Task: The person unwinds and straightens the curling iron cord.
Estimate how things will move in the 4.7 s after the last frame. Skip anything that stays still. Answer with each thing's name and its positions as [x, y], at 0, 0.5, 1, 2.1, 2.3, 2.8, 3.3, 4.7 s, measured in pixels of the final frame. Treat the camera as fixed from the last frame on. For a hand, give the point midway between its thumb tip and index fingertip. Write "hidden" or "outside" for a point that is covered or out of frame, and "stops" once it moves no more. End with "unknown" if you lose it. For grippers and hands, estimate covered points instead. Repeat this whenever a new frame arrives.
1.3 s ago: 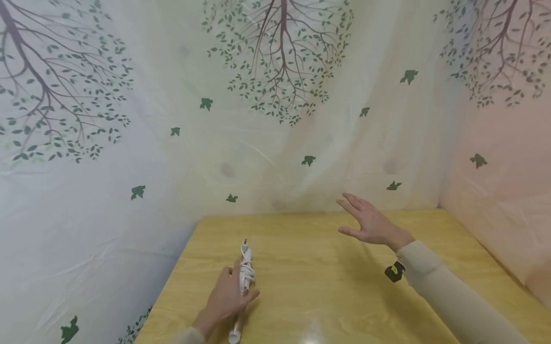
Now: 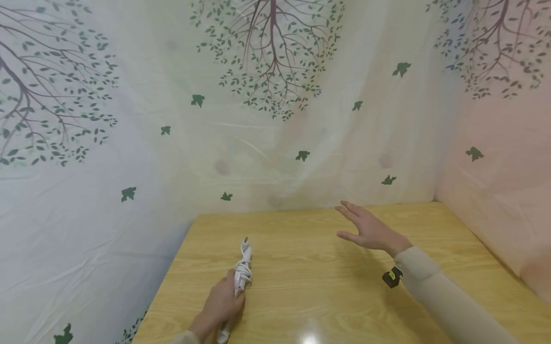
white curling iron with cord: [239, 286] [244, 274] [253, 254] [278, 236] [280, 234] [283, 233] stops
left hand: [241, 283] [247, 271] [256, 250] [281, 233] [283, 231] [284, 235] stops
right hand: [338, 221] [338, 218] [336, 215] [326, 217] [327, 217] [327, 219] [328, 221] [331, 225]

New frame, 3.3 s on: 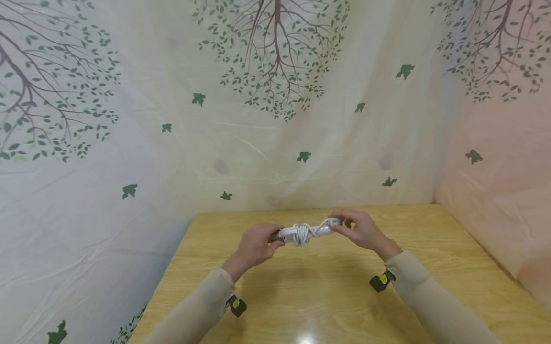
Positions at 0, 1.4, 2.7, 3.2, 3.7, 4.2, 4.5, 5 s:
right hand: [330, 224] [333, 229] [330, 233] [328, 234] [329, 234] [331, 236] [329, 233] [329, 231]

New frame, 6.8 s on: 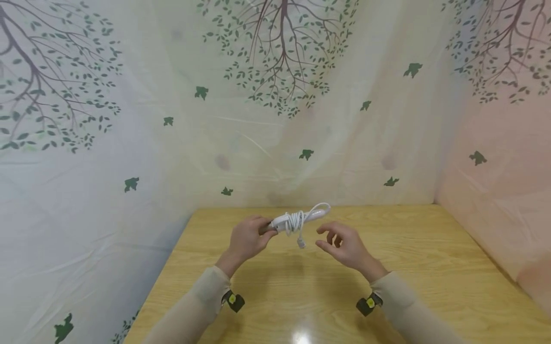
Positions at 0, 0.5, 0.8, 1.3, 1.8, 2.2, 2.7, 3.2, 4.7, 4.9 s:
white curling iron with cord: [280, 224] [279, 222] [281, 222] [282, 224] [278, 222] [278, 223] [284, 230] [287, 232] [280, 220] [279, 219]
right hand: [319, 239] [308, 241] [302, 244] [298, 244] [311, 243] [334, 228] [349, 211] [353, 211] [340, 253] [338, 259]

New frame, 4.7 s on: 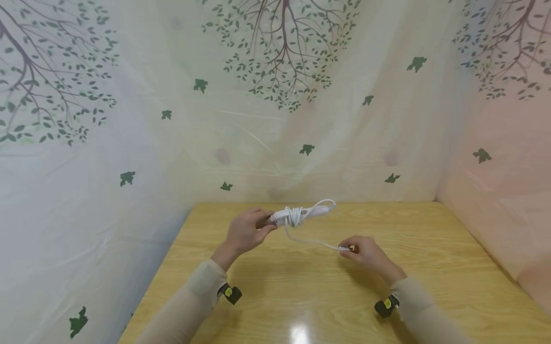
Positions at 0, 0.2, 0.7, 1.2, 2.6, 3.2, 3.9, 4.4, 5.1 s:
right hand: [340, 251] [338, 257] [335, 270] [337, 267] [297, 248] [291, 248] [289, 251] [314, 244] [327, 227]

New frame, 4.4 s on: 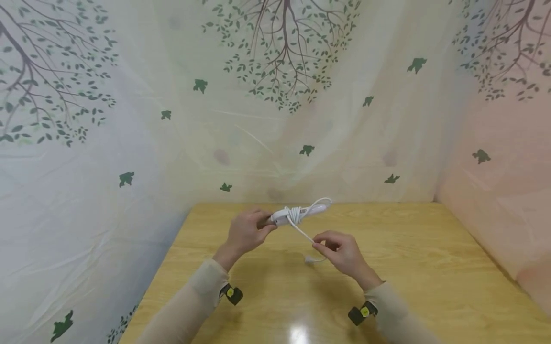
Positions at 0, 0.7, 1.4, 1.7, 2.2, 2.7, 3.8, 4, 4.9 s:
right hand: [314, 244] [327, 227] [348, 208] [350, 212] [351, 223] [348, 230] [332, 238] [324, 241] [291, 254]

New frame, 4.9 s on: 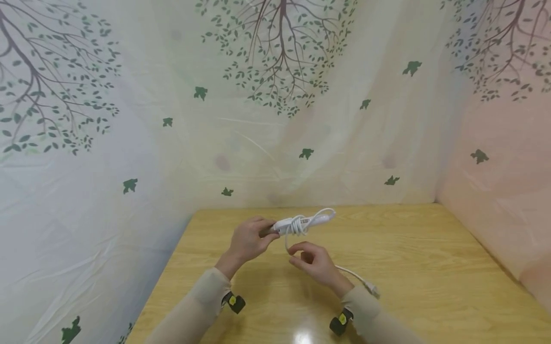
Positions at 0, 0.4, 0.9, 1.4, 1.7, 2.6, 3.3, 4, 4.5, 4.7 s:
white curling iron with cord: [282, 227] [283, 228] [285, 228] [287, 230] [285, 230] [273, 227] [274, 230] [272, 228] [269, 223] [267, 221]
left hand: [279, 231] [280, 231] [281, 231] [283, 234] [282, 233] [269, 231] [270, 235] [268, 233] [265, 228] [264, 227]
right hand: [291, 256] [287, 259] [289, 253] [287, 251] [286, 253] [318, 234] [345, 217] [351, 230] [344, 243] [343, 248]

